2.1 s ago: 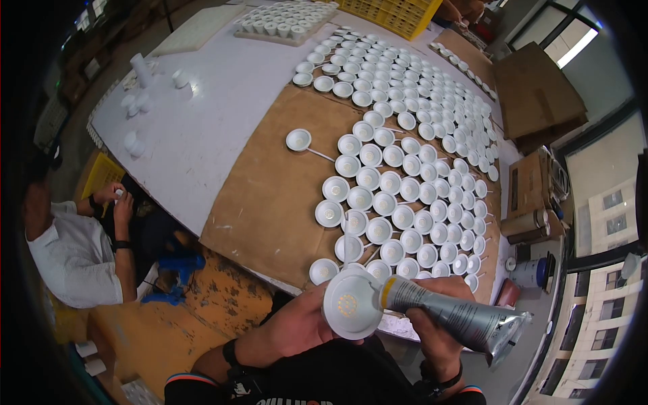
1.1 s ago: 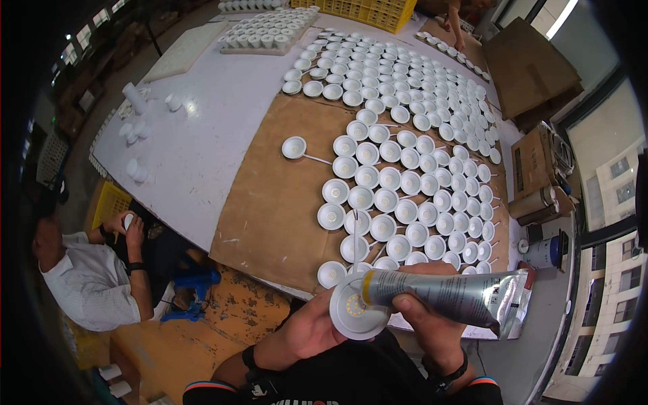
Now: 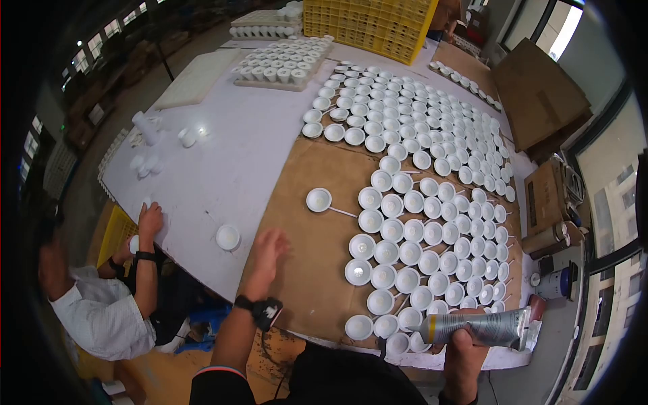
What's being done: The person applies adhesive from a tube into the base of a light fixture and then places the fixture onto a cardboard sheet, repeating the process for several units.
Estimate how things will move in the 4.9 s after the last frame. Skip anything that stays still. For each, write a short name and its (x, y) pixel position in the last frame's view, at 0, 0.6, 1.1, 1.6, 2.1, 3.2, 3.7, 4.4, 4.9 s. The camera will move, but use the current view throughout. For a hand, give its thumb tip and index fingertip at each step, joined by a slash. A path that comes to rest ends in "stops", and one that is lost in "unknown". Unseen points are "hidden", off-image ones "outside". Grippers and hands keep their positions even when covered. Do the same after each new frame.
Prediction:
silver adhesive tube: (476, 329) (470, 293) (488, 321) (493, 355) (491, 364) (487, 363) (486, 378) (476, 354) (483, 347)
white round light fixture: (318, 199) (317, 214) (349, 355) (386, 355) (407, 364) (409, 367) (408, 365) (409, 361) (302, 294)
left hand: (272, 231)/(277, 230) (319, 211)/(317, 204) (338, 360)/(340, 305) (362, 337)/(395, 327) (378, 345)/(414, 345) (385, 345)/(421, 350) (386, 353)/(405, 336) (381, 339)/(419, 339) (281, 289)/(303, 284)
right hand: (461, 333)/(458, 315) (453, 292)/(453, 286) (489, 317)/(482, 303) (483, 365)/(478, 338) (460, 374)/(470, 345) (451, 370)/(465, 344) (451, 377)/(462, 360) (442, 365)/(445, 345) (455, 350)/(461, 333)

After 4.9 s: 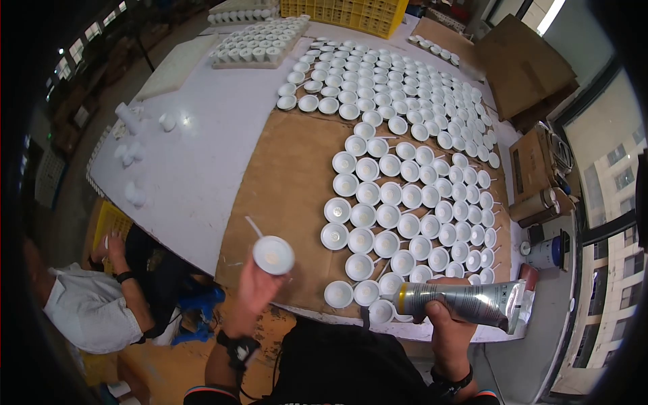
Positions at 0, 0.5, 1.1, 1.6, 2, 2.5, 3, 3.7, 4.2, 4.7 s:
silver adhesive tube: (461, 302) (444, 287) (462, 287) (470, 295) (479, 313) (474, 317) (466, 317) (471, 330) (459, 312) (468, 302)
white round light fixture: (272, 255) (216, 211) (216, 211) (216, 211) (216, 211) hidden hidden hidden hidden hidden
white round light fixture: (334, 236) (334, 236) (336, 242) (297, 284) (344, 299) (388, 323) (385, 325) (379, 316) stops
left hand: (251, 250)/(273, 245) (217, 225)/(227, 221) (335, 239)/(331, 231) (298, 281)/(306, 285) (321, 283)/(354, 286) (358, 302)/(397, 311) (360, 304)/(397, 313) (350, 298)/(384, 300) (348, 291)/(386, 298) (342, 295)/(381, 294)
right hand: (427, 305)/(434, 286) (409, 288)/(421, 271) (435, 284)/(437, 276) (443, 294)/(443, 288) (453, 324)/(456, 298) (437, 327)/(449, 293) (430, 325)/(443, 291) (426, 330)/(435, 309) (413, 336)/(415, 309) (431, 304)/(431, 285)

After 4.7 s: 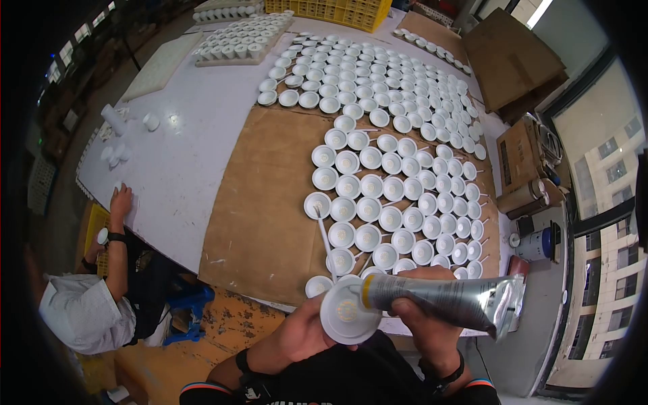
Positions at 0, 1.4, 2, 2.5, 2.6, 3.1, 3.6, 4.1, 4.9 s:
silver adhesive tube: (440, 300) (448, 269) (455, 291) (448, 309) (447, 310) (434, 312) (438, 320) (441, 330) (428, 297)
white round light fixture: (350, 311) (200, 198) (200, 198) (200, 198) (200, 198) (200, 198) (200, 198) hidden hidden
white round light fixture: (317, 207) (317, 215) (310, 276) (351, 311) (348, 309) (344, 317) (344, 316) (345, 309) (354, 307)
left hand: (310, 290)/(353, 289) (310, 212)/(305, 207) (294, 269)/(316, 269) (324, 295)/(359, 290) (322, 293)/(359, 290) (327, 295)/(365, 298) (325, 297)/(360, 297) (314, 295)/(346, 280) (324, 287)/(362, 288)
right hand: (398, 301)/(399, 281) (411, 270)/(419, 255) (418, 298)/(425, 273) (407, 317)/(422, 281) (401, 318)/(419, 281) (387, 321)/(407, 285) (386, 317)/(401, 292) (395, 332)/(401, 312) (383, 303)/(395, 278)

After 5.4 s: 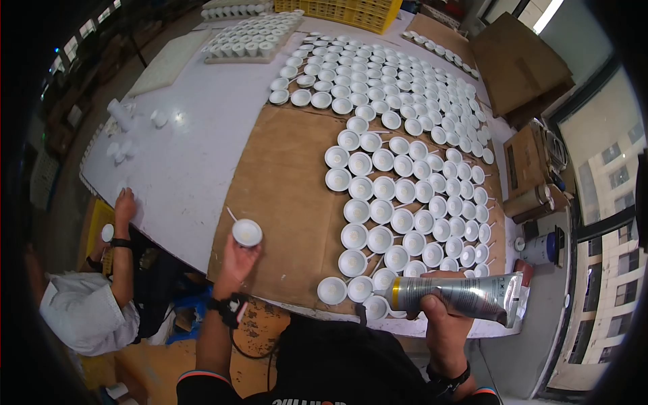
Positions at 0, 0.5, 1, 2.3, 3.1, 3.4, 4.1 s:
silver adhesive tube: (456, 296) (472, 299) (492, 312) (462, 332) (469, 339) (465, 343) (457, 314)
white round light fixture: (247, 233) (230, 216) (230, 216) (230, 216) hidden hidden hidden
white round light fixture: (331, 291) (334, 291) (309, 315) (378, 342) (380, 335) (379, 328) (390, 331)
left hand: (234, 232)/(250, 229) (331, 288)/(327, 278) (306, 317)/(311, 314) (357, 317)/(392, 316) (346, 315)/(380, 308) (342, 311)/(374, 299) (350, 308)/(388, 312)
right hand: (425, 300)/(431, 279) (451, 303)/(449, 280) (465, 317)/(464, 295) (420, 338)/(431, 308) (420, 331)/(433, 311) (420, 348)/(427, 328) (422, 315)/(418, 303)

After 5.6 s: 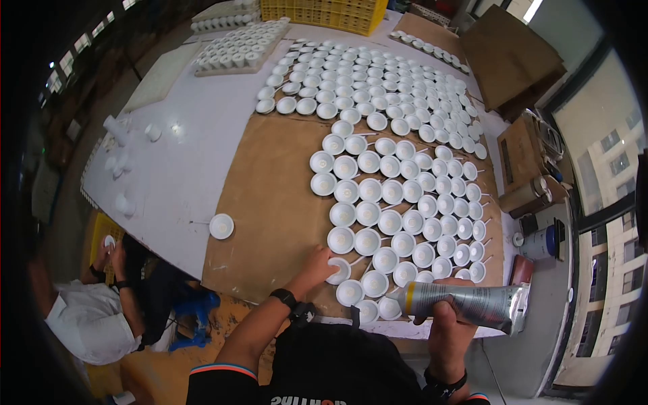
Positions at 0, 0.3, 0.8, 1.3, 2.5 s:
silver adhesive tube: (466, 304) (473, 303) (446, 315) (439, 325) (427, 324)
white round light fixture: (337, 270) (303, 288) (332, 303) (358, 321) (364, 327)
left hand: (336, 268)/(331, 259) (307, 288)/(310, 287) (300, 290)/(338, 295) (307, 301)/(357, 288) (325, 306)/(365, 314)
right hand: (439, 304)/(444, 284) (451, 306)/(448, 287) (407, 323)/(419, 292) (404, 337)/(415, 297) (385, 331)/(393, 298)

